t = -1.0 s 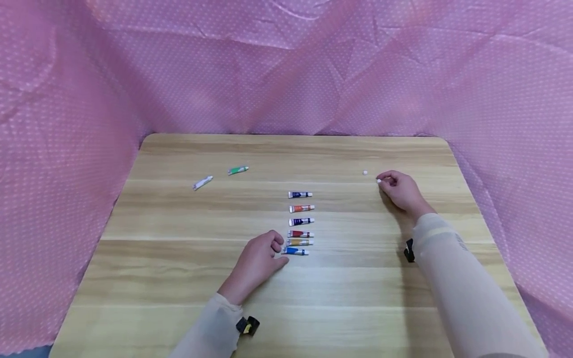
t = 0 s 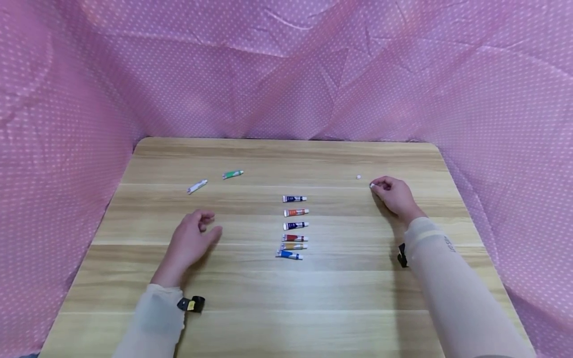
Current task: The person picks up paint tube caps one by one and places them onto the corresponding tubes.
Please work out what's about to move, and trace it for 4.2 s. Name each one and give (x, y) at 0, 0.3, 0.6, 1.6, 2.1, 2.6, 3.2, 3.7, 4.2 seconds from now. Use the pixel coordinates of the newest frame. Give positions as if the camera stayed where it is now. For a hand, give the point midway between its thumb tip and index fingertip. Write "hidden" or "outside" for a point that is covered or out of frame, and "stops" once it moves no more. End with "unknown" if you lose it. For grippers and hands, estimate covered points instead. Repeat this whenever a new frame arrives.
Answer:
white paint tube: (197, 186) (197, 186) (197, 186) (199, 188) (199, 188) (198, 190) (191, 193) (194, 197) (210, 203)
small white tube cap: (372, 185) (372, 186) (373, 187) (376, 183) (378, 183) (382, 181) (381, 177) (371, 177) (362, 178)
left hand: (214, 220) (201, 210) (195, 204) (190, 190) (192, 193) (191, 194) (185, 194) (190, 201) (205, 206)
right hand: (368, 186) (367, 188) (369, 188) (371, 184) (372, 183) (376, 181) (374, 177) (365, 177) (357, 178)

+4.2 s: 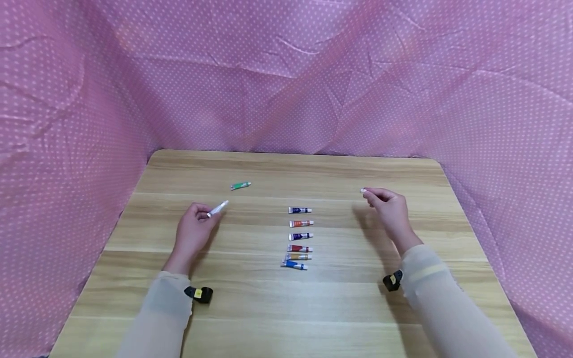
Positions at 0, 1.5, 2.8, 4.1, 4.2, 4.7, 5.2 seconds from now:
white paint tube: (218, 209) (256, 222) (283, 230) (294, 236) stops
small white tube cap: (364, 191) (340, 206) (314, 226) (309, 234) stops
left hand: (213, 212) (249, 224) (276, 231) (285, 235) stops
right hand: (359, 191) (335, 206) (309, 227) (302, 234) stops

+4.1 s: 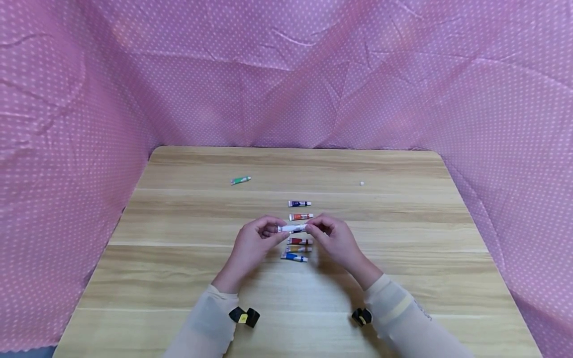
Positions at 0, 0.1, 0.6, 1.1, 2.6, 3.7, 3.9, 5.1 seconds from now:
white paint tube: (292, 229) (292, 229) (294, 229) (294, 229) (297, 232) (296, 233) (297, 235) (289, 265)
small white tube cap: (307, 227) (307, 227) (309, 228) (310, 228) (311, 232) (309, 232) (309, 233) (301, 265)
left hand: (283, 228) (284, 228) (284, 228) (284, 229) (287, 232) (286, 233) (286, 236) (281, 266)
right hand: (301, 227) (301, 227) (305, 228) (304, 228) (306, 227) (303, 232) (303, 234) (316, 214)

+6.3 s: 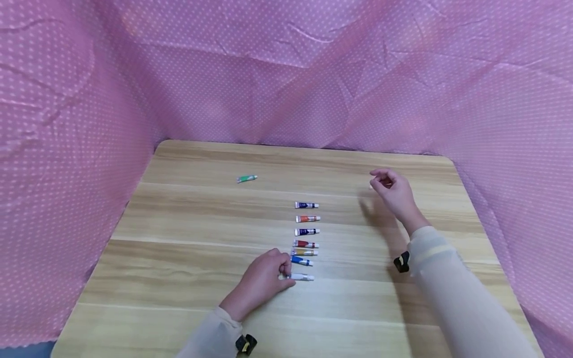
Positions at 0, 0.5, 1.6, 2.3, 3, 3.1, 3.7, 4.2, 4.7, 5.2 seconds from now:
small white tube cap: (372, 186) (372, 186) (371, 184) (371, 183) (377, 182) (379, 181) (380, 180) (379, 182) (384, 180) (386, 185)
left hand: (288, 280) (286, 281) (261, 229) (230, 183) (242, 178) (243, 178) (241, 180) (240, 179) (240, 179) (242, 185)
right hand: (367, 177) (371, 182) (367, 183) (366, 184) (369, 182) (372, 181) (371, 181) (370, 181) (377, 179) (376, 185)

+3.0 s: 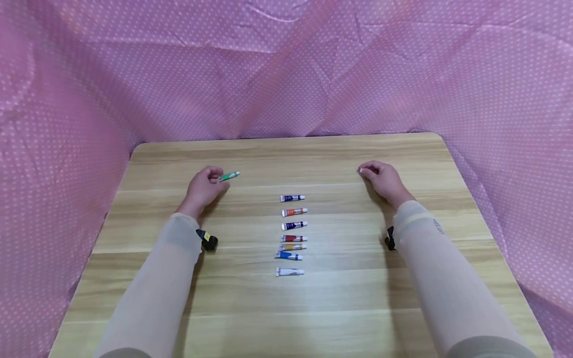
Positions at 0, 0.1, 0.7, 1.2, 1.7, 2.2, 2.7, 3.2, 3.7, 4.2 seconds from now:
green paint tube: (229, 176) (229, 176) (229, 175) (228, 175) (227, 175) (229, 181) (230, 192) (234, 206) (240, 213) (251, 214)
small white tube cap: (360, 170) (362, 169) (364, 168) (362, 169) (368, 167) (367, 171) (362, 175) (353, 183) (346, 186) (340, 190)
left hand: (222, 177) (223, 177) (221, 179) (220, 178) (220, 178) (222, 185) (225, 195) (228, 210) (231, 218) (242, 218)
right hand: (356, 169) (358, 168) (358, 168) (357, 168) (363, 165) (362, 173) (358, 176) (348, 184) (341, 187) (335, 191)

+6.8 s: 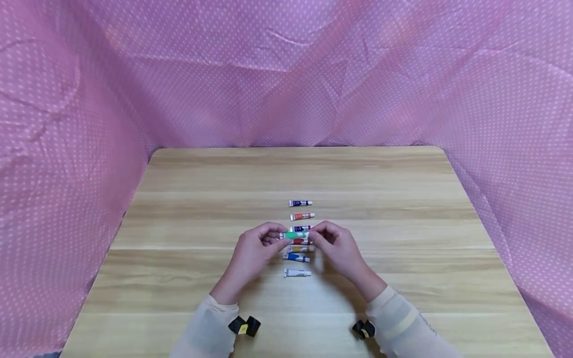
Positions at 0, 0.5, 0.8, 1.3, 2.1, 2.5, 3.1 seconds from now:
green paint tube: (294, 236) (299, 241) (300, 243) (298, 241) (301, 244) (303, 248) (306, 262)
small white tube cap: (308, 235) (312, 241) (314, 243) (314, 239) (315, 243) (317, 246) (321, 261)
left hand: (285, 236) (290, 241) (291, 243) (287, 242) (291, 246) (295, 252) (298, 266)
right hand: (304, 234) (309, 241) (311, 244) (310, 234) (311, 244) (314, 248) (326, 248)

